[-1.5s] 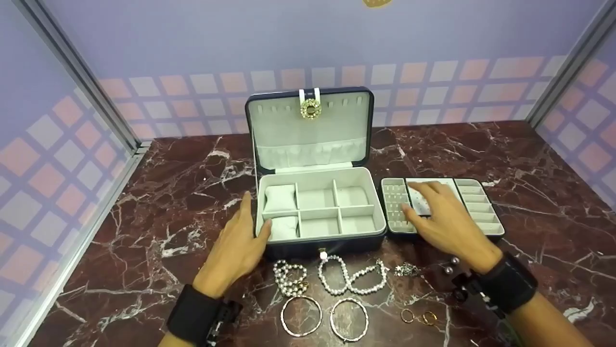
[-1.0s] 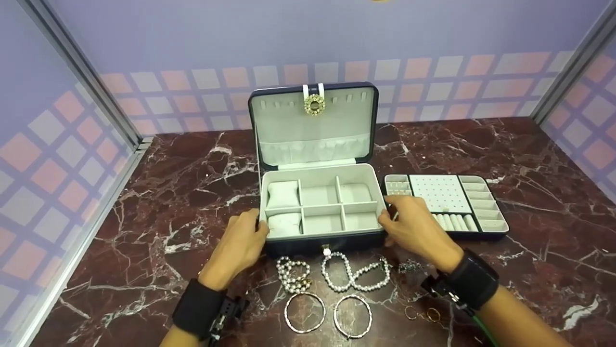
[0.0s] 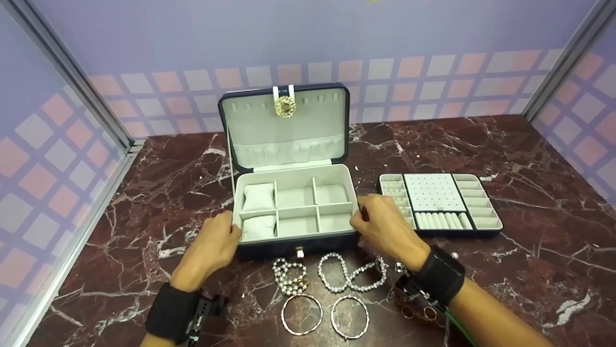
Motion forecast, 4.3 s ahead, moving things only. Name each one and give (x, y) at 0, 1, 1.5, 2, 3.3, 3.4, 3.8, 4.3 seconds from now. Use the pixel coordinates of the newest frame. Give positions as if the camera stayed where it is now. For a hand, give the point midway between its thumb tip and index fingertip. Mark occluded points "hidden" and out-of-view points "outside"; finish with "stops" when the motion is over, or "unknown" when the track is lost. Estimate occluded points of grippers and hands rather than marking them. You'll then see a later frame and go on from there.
navy jewelry box with open lid: (289, 174) (273, 176) (267, 176) (260, 176) (252, 175) stops
left hand: (234, 224) (219, 223) (213, 223) (204, 224) (320, 186) (344, 185) (394, 198) (401, 211)
right hand: (352, 219) (335, 218) (330, 220) (322, 220) (444, 177) (458, 177) (481, 190) (482, 195)

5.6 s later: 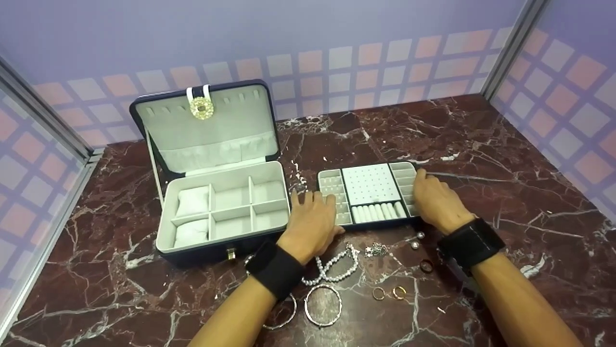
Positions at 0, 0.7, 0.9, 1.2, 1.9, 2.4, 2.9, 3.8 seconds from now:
jewelry organizer tray: (372, 195) (361, 199) stops
left hand: (333, 213) (320, 218) (316, 223) (316, 227) (314, 226) (296, 227) (309, 235) (310, 233)
right hand: (414, 190) (401, 194) (401, 207) (403, 218) (387, 222) (341, 254) (377, 252) (412, 246)

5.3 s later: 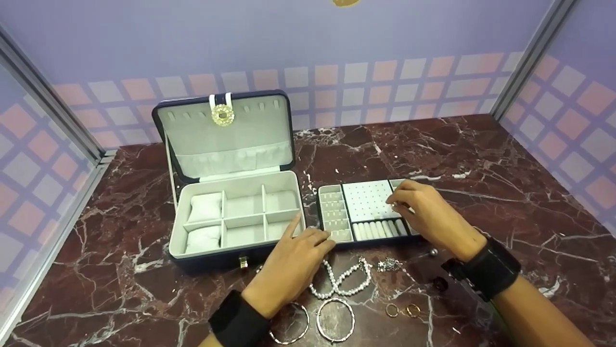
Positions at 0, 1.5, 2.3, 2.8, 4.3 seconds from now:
pearl stud earring: (434, 252) (434, 252) (434, 252) (434, 252) (408, 220)
right hand: (388, 202) (382, 210) (418, 229) (429, 254) (405, 220)

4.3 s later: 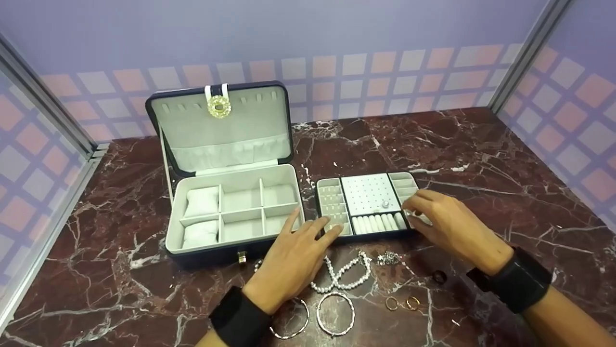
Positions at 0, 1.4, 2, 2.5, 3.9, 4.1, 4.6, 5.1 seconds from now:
pearl stud earring: (408, 213) (391, 201) stops
black ring: (440, 277) (440, 277) (440, 277) hidden (435, 276) (432, 274) (427, 252) (410, 227)
right hand: (405, 213) (388, 200) (388, 205) (392, 230) (431, 277) (430, 275) (420, 252) (405, 227)

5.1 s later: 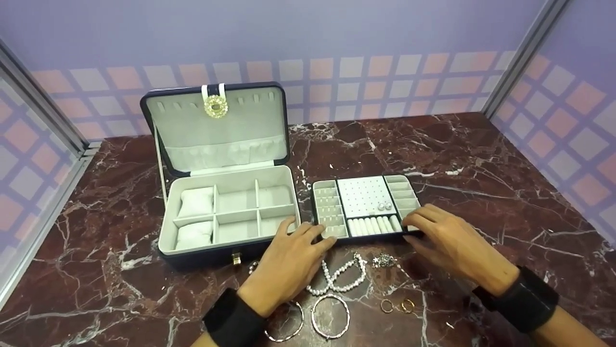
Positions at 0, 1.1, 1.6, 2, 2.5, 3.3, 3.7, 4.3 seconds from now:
black ring: (406, 229) (393, 222) stops
gold ring: (408, 306) (408, 306) (408, 306) (408, 306) (406, 305) (401, 291) (385, 247) (379, 225)
right hand: (401, 230) (389, 221) (387, 225) (391, 279) (400, 306) (403, 289) (388, 253) (374, 223)

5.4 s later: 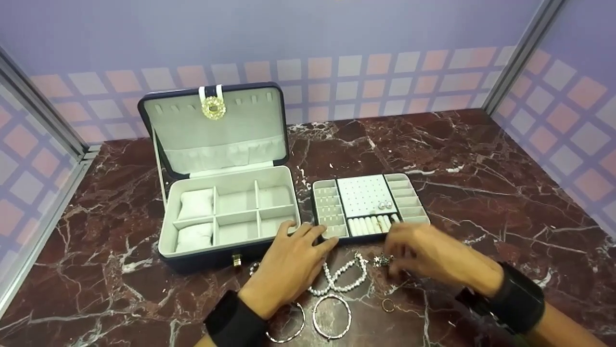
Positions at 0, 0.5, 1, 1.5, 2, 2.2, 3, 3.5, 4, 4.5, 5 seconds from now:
gold ring: (388, 306) (387, 306) (379, 290) (384, 219) (385, 215) (385, 214) (381, 219) stops
right hand: (382, 263) (382, 308) (378, 289) (382, 218) (385, 214) (382, 213) (379, 216) (380, 216) (381, 216) (381, 217) (382, 221)

